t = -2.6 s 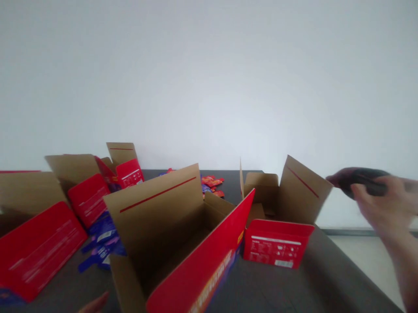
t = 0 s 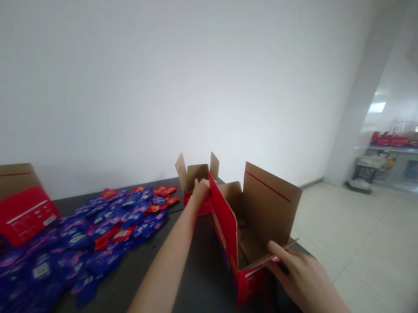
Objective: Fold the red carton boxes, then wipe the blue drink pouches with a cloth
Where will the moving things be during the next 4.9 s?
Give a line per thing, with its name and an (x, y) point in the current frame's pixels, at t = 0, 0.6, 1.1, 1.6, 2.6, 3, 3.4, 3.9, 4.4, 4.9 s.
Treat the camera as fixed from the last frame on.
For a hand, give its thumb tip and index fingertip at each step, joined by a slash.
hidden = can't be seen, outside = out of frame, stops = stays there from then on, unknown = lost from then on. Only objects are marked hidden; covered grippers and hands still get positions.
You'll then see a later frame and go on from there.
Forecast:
open red carton box: (253, 233) (235, 207) (237, 204) stops
maroon cloth with black trim: (287, 297) (282, 298) outside (163, 305) (200, 260) outside outside (159, 275) outside (161, 269)
blue drink pouch: hidden hidden hidden hidden (119, 303) outside outside outside (160, 304) outside
left hand: (218, 189)/(217, 182) (169, 241)/(168, 227) (101, 300)/(109, 280) outside/(107, 300) outside/(109, 300) outside outside outside outside outside
right hand: (271, 255)/(267, 250) (245, 223)/(244, 215) (188, 250)/(193, 246) outside/(154, 267) (208, 239)/(211, 240) (157, 291)/(159, 259) outside (143, 282)/(147, 284) outside (155, 257)/(159, 257)

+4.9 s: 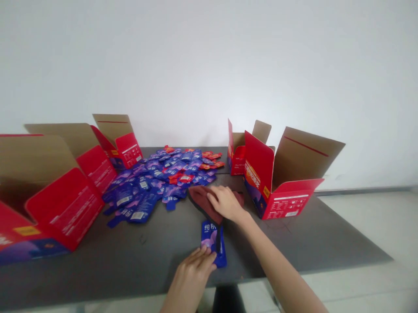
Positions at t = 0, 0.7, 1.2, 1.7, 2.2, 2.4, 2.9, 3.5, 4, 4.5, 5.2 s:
maroon cloth with black trim: (212, 203) (214, 229) (205, 222) (215, 204) (212, 242) (214, 213) (209, 238) (206, 217) (212, 207) (209, 231) (229, 196)
blue drink pouch: (213, 243) (217, 252) (221, 260) (213, 242) (208, 225) (216, 249) (209, 217) (217, 251) (215, 245) (221, 259) (184, 218)
left hand: (212, 261)/(218, 255) (207, 265)/(216, 264) (212, 266)/(216, 258) (213, 263)/(219, 254) (201, 270)/(211, 274) (212, 261)/(219, 254) (206, 272)/(217, 269) (209, 263)/(218, 257) (212, 261)/(221, 255) (206, 272)/(219, 262) (182, 246)/(176, 231)
right hand: (209, 193)/(210, 195) (203, 233)/(203, 234) (204, 213)/(205, 213) (202, 205)/(202, 205) (207, 246)/(203, 247) (203, 215)/(202, 214) (201, 240)/(199, 240) (207, 206)/(204, 205) (198, 209)/(198, 207) (202, 231)/(198, 229) (235, 190)/(232, 188)

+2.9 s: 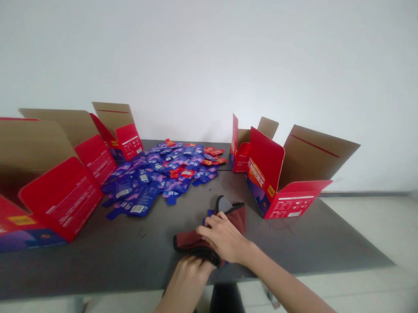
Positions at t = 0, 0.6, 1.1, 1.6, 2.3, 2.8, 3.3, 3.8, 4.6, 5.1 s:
maroon cloth with black trim: (211, 237) (209, 216) (214, 205) (210, 230) (232, 194) (237, 226) (213, 253) (222, 205) (213, 223) (211, 242)
blue drink pouch: (211, 215) (218, 250) (216, 244) (222, 258) (186, 214) (194, 216) (210, 224) (207, 238) (216, 259) (207, 222)
left hand: (206, 270)/(217, 268) (210, 261)/(219, 257) (213, 260)/(222, 254) (206, 270)/(220, 262) (183, 244)/(177, 228) (204, 231)/(206, 223) (182, 272)/(194, 273) (194, 264)/(207, 262) (190, 272)/(211, 259) (196, 277)/(209, 274)
right hand: (203, 239)/(201, 238) (211, 204)/(207, 203) (200, 206)/(200, 204) (204, 229)/(199, 227) (240, 188)/(236, 186) (251, 217)/(243, 212) (211, 247)/(204, 243) (207, 204)/(205, 203) (203, 223)/(198, 221) (203, 249)/(198, 247)

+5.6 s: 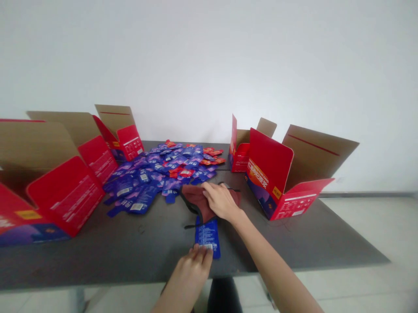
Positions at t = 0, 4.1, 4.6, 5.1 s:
maroon cloth with black trim: (206, 201) hidden (285, 246) (199, 228)
blue drink pouch: (208, 237) (231, 190) stops
blue drink pouch: hidden (205, 224) (196, 220) (210, 251)
left hand: (195, 263)/(211, 250) (188, 219)/(205, 216) (198, 241)/(200, 226) (192, 252)/(198, 250)

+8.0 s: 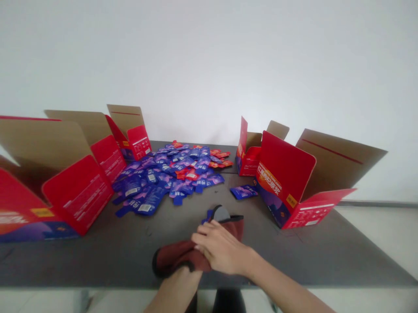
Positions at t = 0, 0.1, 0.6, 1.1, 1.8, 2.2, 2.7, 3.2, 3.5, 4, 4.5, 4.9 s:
maroon cloth with black trim: (199, 246) (207, 239) (199, 224) (212, 204) (210, 202) (205, 230) (225, 170) (228, 176) (203, 221) (204, 238) (212, 216) (193, 249)
blue drink pouch: (208, 218) (210, 218) (216, 250) (213, 241) (213, 241) (216, 256) (197, 224) (203, 225) (212, 248) (208, 254) (209, 250) (208, 217)
left hand: (191, 272)/(206, 267) (191, 273)/(207, 267) (197, 267)/(212, 264) (202, 267)/(212, 265) (202, 264)/(212, 264) (200, 264)/(212, 266) (192, 245)/(191, 239) (207, 244)/(205, 227) (199, 256)/(208, 249) (186, 276)/(204, 262) (194, 272)/(209, 264) (186, 276)/(206, 264)
right hand: (199, 240)/(201, 241) (199, 244)/(201, 245) (203, 216)/(203, 218) (206, 198)/(205, 198) (203, 199)/(203, 200) (198, 228)/(199, 229) (241, 171)/(235, 173) (249, 175)/(243, 176) (209, 216)/(208, 217) (199, 238)/(199, 239) (200, 216)/(198, 217) (197, 240)/(197, 240)

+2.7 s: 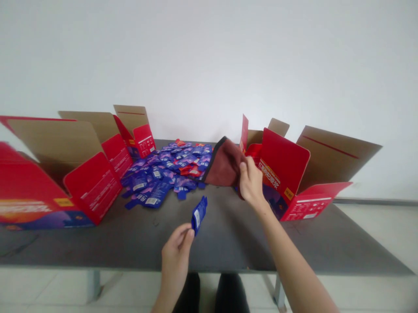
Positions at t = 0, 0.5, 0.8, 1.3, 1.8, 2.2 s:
maroon cloth with black trim: (225, 165) (228, 170) (205, 211) (206, 227) (213, 208) (196, 236)
blue drink pouch: (199, 215) (205, 216) (213, 237) (209, 242) (210, 238) (210, 209)
left hand: (194, 232)/(194, 228) (208, 233)/(207, 218) (202, 244)/(209, 238) (190, 260)/(206, 249) (197, 257)/(211, 250) (189, 260)/(208, 251)
right hand: (240, 166)/(235, 168) (247, 169)/(241, 169) (210, 206)/(209, 207) (201, 227)/(202, 228) (203, 208)/(201, 210) (199, 228)/(199, 229)

